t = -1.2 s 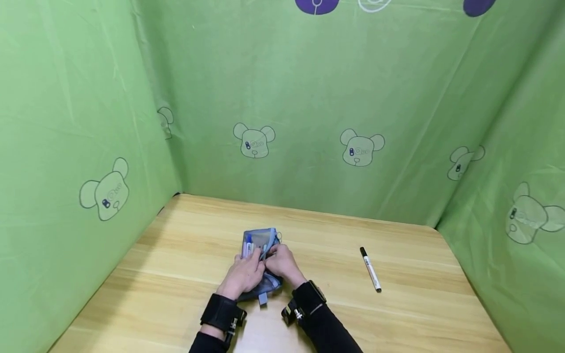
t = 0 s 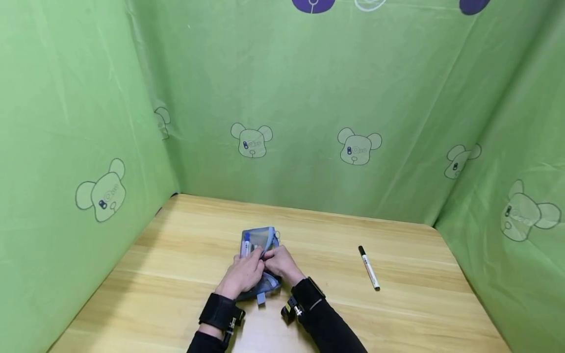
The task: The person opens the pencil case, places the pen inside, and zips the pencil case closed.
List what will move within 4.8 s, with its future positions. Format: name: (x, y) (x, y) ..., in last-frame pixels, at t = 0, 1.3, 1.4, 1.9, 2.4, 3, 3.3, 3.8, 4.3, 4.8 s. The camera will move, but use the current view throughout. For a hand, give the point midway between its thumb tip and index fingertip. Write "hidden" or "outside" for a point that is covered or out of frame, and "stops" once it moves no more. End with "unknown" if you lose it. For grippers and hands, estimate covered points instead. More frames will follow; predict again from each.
right hand: (266, 267) (266, 265) (266, 264) (280, 243) (303, 226) (334, 221) (350, 224) (368, 231) (370, 242) (368, 253)

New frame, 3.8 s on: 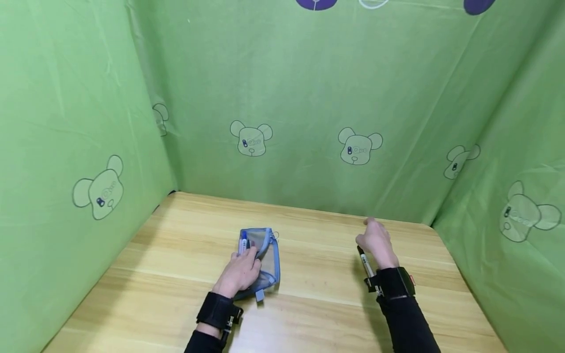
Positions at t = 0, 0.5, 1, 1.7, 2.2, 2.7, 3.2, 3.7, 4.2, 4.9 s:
white marker with black cap: (368, 268) (368, 268) (368, 268) (368, 268) (368, 265) (362, 251) (354, 238) (342, 229) (322, 225) (293, 236)
right hand: (367, 230) (369, 242) (367, 253) (369, 254) (368, 251) (363, 236) (358, 222) (347, 214) (328, 211) (302, 222)

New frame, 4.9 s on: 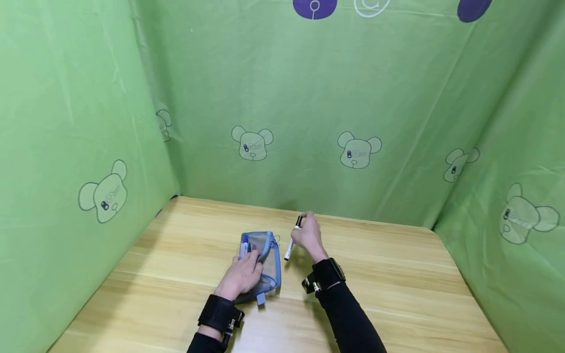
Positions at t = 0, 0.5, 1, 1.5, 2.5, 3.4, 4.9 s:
white marker with black cap: (293, 238) (276, 252) (269, 260) (266, 264) hidden hidden hidden
left hand: (263, 257) (263, 258) (263, 259) (263, 261) (265, 258) (271, 255) (277, 248)
right hand: (302, 225) (287, 239) (279, 247) (276, 253) (269, 258) (271, 256) (287, 237)

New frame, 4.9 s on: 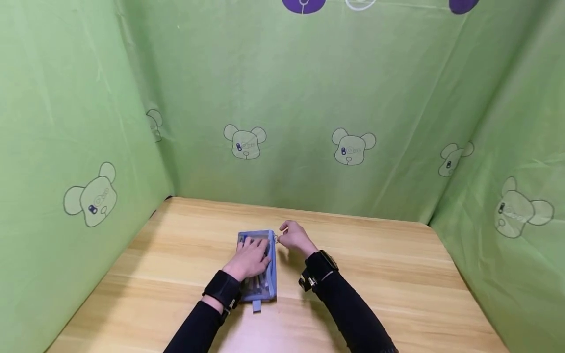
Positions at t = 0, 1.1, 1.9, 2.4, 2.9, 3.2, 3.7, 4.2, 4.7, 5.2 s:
right hand: (282, 236) (280, 241) (281, 238) (280, 236) (279, 237) (279, 239) (280, 241) (281, 245) (282, 248) (281, 251)

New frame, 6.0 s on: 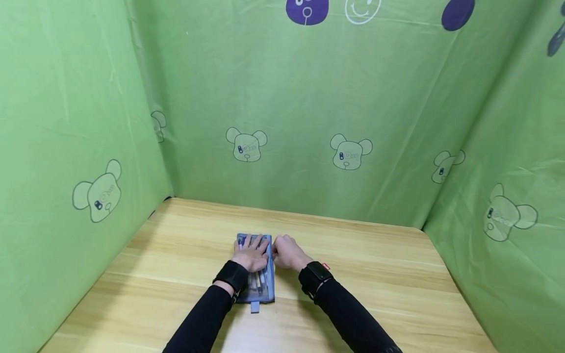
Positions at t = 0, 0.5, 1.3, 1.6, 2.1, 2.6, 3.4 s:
right hand: (280, 257) (280, 262) (282, 269) (282, 273) (284, 280) (283, 286) unknown

